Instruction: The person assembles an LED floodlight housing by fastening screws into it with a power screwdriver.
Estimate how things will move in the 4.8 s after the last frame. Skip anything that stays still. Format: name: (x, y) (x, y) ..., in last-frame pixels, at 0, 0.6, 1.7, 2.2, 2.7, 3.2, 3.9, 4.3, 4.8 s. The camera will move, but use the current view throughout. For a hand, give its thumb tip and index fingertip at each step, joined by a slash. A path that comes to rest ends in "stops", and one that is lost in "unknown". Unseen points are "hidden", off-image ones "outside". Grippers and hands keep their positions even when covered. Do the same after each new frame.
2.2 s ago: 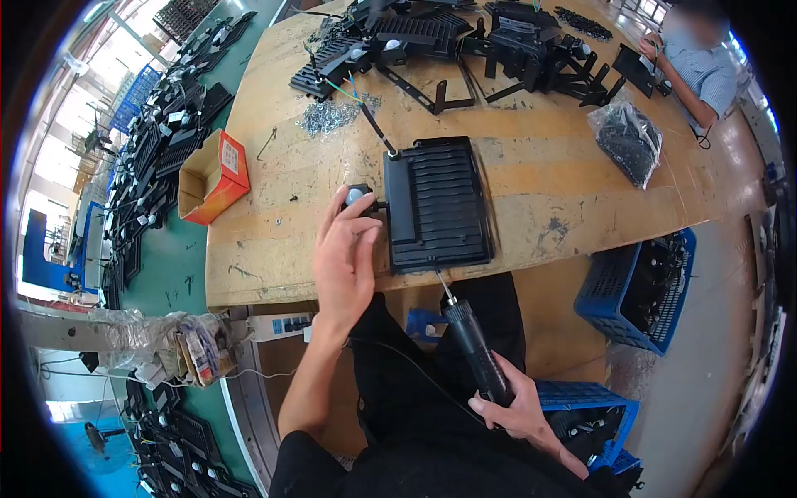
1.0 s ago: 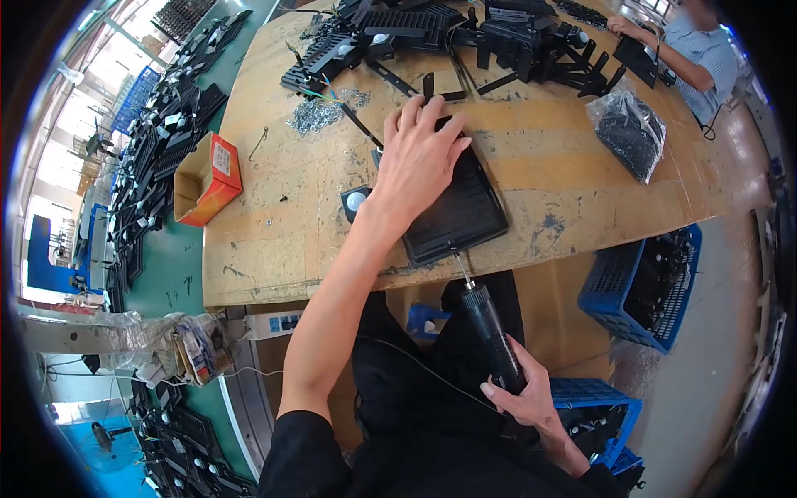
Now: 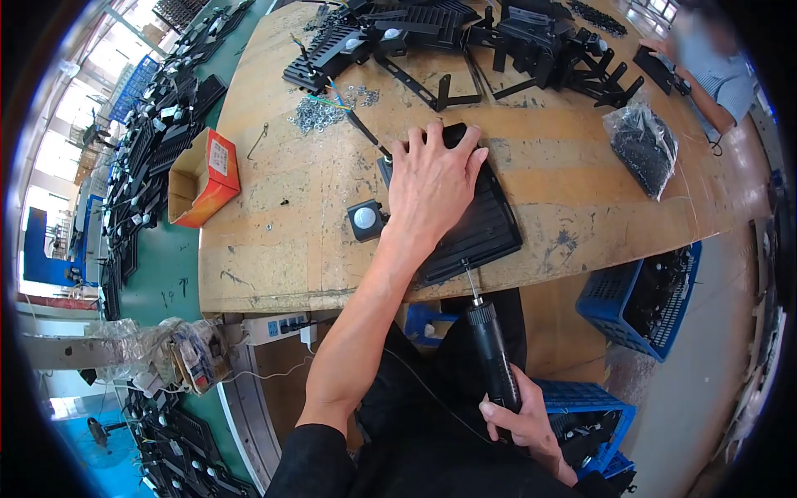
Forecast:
black power screwdriver: (493, 356) (528, 376) (474, 323) (384, 355) (341, 366) (401, 307) (437, 207) (455, 197) (528, 210)
black ribbed floodlight housing with sensor: (453, 209) (460, 219) outside outside outside hidden hidden hidden hidden
black ribbed floodlight housing with sensor: hidden hidden hidden hidden hidden hidden (165, 152) (175, 149) (120, 92)
left hand: (482, 152)/(471, 129) (474, 174)/(462, 134) outside outside outside outside (160, 165)/(165, 170) (173, 151)/(176, 152) (107, 129)/(117, 123)
right hand: (484, 408)/(485, 363) (543, 418)/(504, 381) (506, 368)/(466, 341) (422, 388)/(397, 368) (379, 395)/(360, 378) (406, 332)/(400, 299) (422, 256)/(432, 223) (427, 257)/(450, 217) (488, 258)/(506, 222)

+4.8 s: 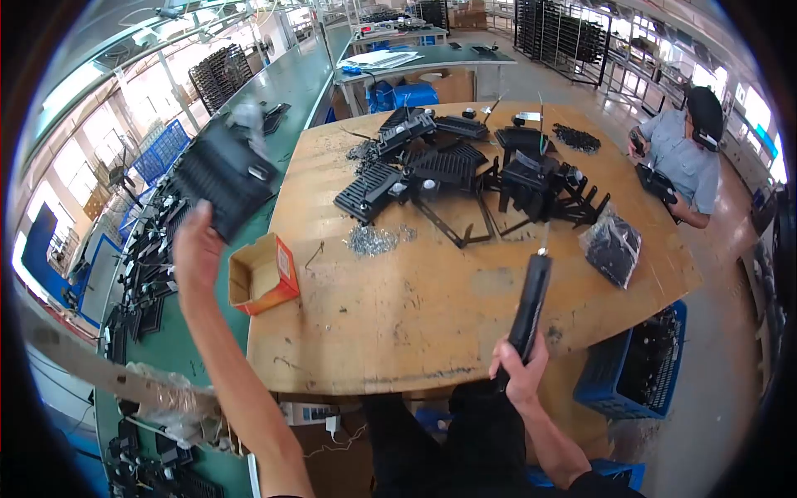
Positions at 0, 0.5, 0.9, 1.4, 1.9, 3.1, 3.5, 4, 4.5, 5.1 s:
black power screwdriver: (527, 314) (597, 296) (595, 294) (590, 293) (590, 293) (554, 298) (553, 303) (547, 367) (547, 365) (551, 377)
black ribbed floodlight housing with sensor: (224, 178) (490, 323) (490, 323) (490, 323) (490, 323) (480, 322) (462, 319) stops
black U-shaped mounting bracket: (440, 224) (440, 224) (445, 227) (461, 207) (427, 283) (435, 304) hidden hidden hidden hidden
left hand: (206, 205)/(215, 203) (473, 330)/(463, 327) (470, 229)/(464, 220) (486, 188)/(485, 196) (442, 288)/(443, 283) (469, 326)/(455, 295) (437, 318)/(408, 293) (338, 281)/(339, 273) (367, 228)/(371, 222) (369, 222)/(369, 222)
right hand: (505, 344)/(514, 323) (577, 321)/(582, 316) (576, 314)/(582, 305) (567, 315)/(578, 300) (569, 316)/(577, 304) (537, 319)/(539, 307) (539, 332)/(540, 322) (536, 394)/(542, 382) (536, 390)/(542, 378) (538, 404)/(543, 387)

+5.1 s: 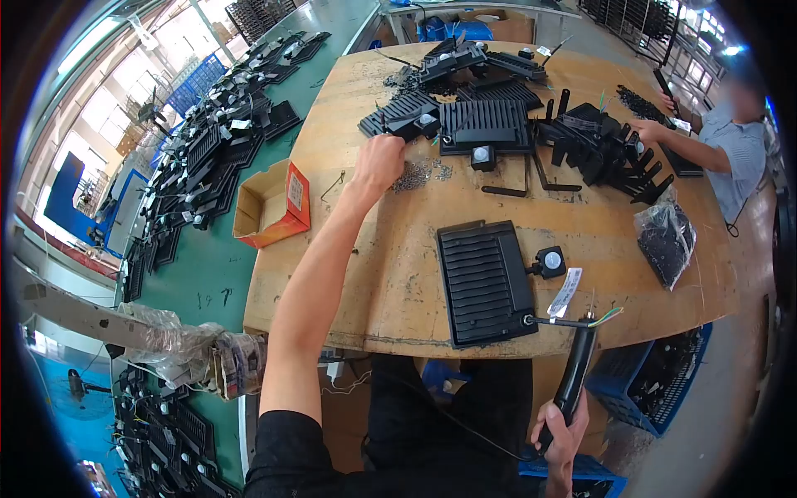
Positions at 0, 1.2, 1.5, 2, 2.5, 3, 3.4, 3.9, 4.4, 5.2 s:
black power screwdriver: (572, 377) (458, 436) (450, 433) (442, 431) (445, 434) (486, 403) (503, 400) (514, 415) (524, 420) (515, 416)
left hand: (397, 153)/(397, 154) (374, 365)/(385, 366) (374, 365)/(388, 373) (358, 351)/(379, 359) (380, 363)/(397, 367) (413, 277)/(426, 267) (395, 193)/(396, 192) (383, 202)/(386, 198) (402, 209)/(404, 204) (477, 230)/(477, 226)
right hand: (550, 406)/(560, 385) (453, 483)/(470, 426) (447, 479)/(462, 422) (443, 479)/(456, 421) (442, 482)/(456, 425) (473, 453)/(494, 395) (489, 447)/(513, 392) (497, 461)/(520, 413) (504, 462)/(527, 417) (500, 462)/(515, 416)

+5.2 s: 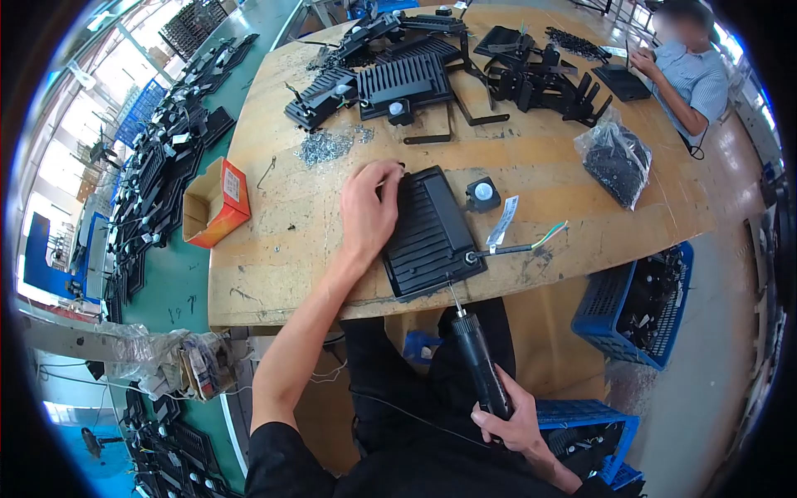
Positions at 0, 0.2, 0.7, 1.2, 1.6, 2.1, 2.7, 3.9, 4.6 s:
black power screwdriver: (482, 365) (479, 363) (475, 364) (481, 355) (484, 361) (487, 358) (498, 353) (522, 314) (519, 304)
black U-shaped mounting bracket: (384, 212) (362, 215) (362, 215) (368, 243) (384, 217) hidden hidden (487, 225) (487, 225)
left hand: (395, 176)/(395, 174) (422, 243)/(426, 237) (422, 279)/(428, 268) (360, 175)/(358, 161) (391, 172)/(390, 166) (438, 203)/(446, 176) (439, 204)/(447, 178) (302, 163)/(303, 159) (328, 138)/(337, 124)
right hand: (475, 417)/(485, 366) (474, 414)/(485, 360) (472, 415)/(481, 362) (475, 406)/(487, 351) (477, 408)/(490, 356) (488, 403)/(484, 361) (532, 383)/(475, 367) (510, 356)/(514, 327) (506, 346)/(512, 318)

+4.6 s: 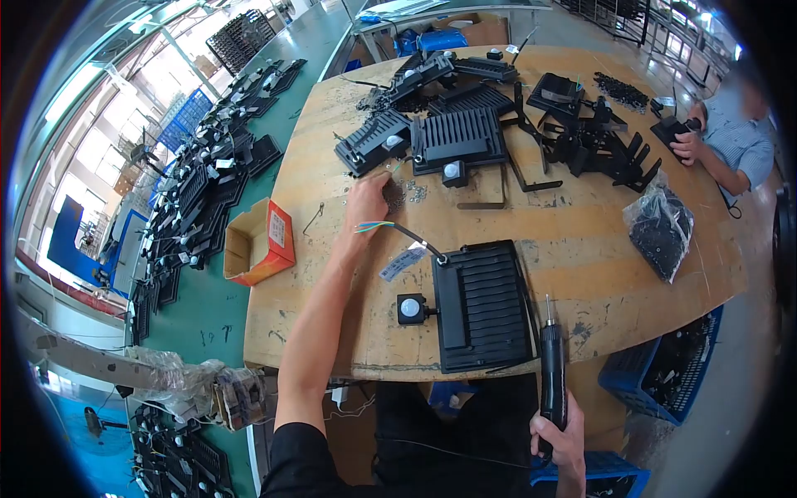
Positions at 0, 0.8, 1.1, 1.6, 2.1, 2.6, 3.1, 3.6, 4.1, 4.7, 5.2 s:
black power screwdriver: (553, 380) (556, 388) (492, 428) (484, 436) (484, 433) (512, 408) (513, 410) (497, 434) (512, 442) (502, 435) (510, 429)
left hand: (379, 193)/(389, 178) (330, 202)/(336, 193) (363, 341)/(365, 323) (387, 392)/(393, 365) (402, 400)/(410, 381) (348, 236)/(350, 226) (345, 228)/(349, 226) (345, 225)/(346, 221) (465, 358)/(473, 358) (481, 366)/(484, 363) (511, 282)/(518, 257)
right hand: (535, 420)/(545, 391) (532, 439)/(543, 408) (477, 493)/(493, 439) outside/(476, 451) outside/(470, 456) (489, 464)/(503, 413) (491, 454)/(506, 406) (505, 482)/(525, 434) (506, 485)/(521, 441) (495, 483)/(506, 440) (497, 477)/(513, 435)

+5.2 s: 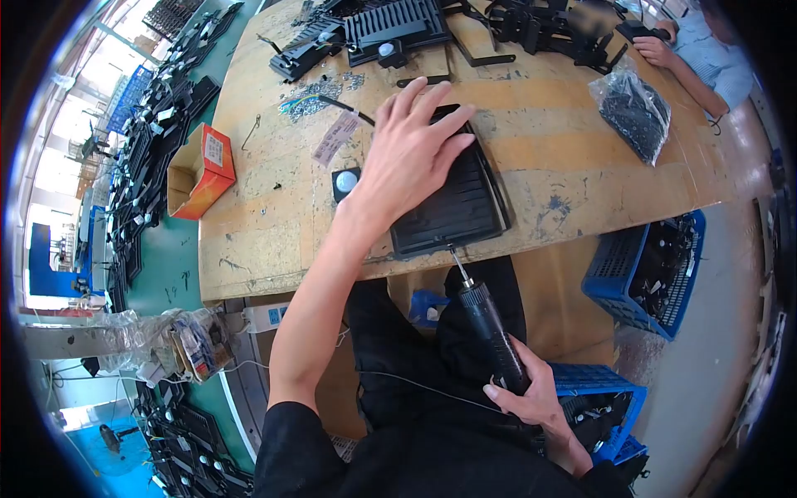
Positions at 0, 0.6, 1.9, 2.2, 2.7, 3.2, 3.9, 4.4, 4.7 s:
black power screwdriver: (494, 337) (494, 345) (477, 339) (543, 287) (492, 207) (487, 226) stops
black ribbed floodlight housing with sensor: (442, 189) (436, 187) (434, 187) (447, 162) stops
clear plastic bag of black screws: (633, 115) (633, 115) (633, 115) (633, 115) (657, 112) (676, 153) (660, 138) stops
left hand: (462, 137)/(466, 110) (460, 133)/(452, 110) (452, 129)/(445, 107) (586, 102)/(565, 77) (643, 85)/(637, 89) (710, 117)/(702, 117) (631, 108)/(644, 90) (635, 118)/(634, 106) (635, 114)/(633, 106)
right hand: (486, 392)/(497, 338) (484, 383)/(503, 323) (492, 400)/(474, 352) (553, 351)/(567, 295) (537, 228)/(571, 184) (670, 141)/(691, 130) (691, 156)/(686, 148) stops

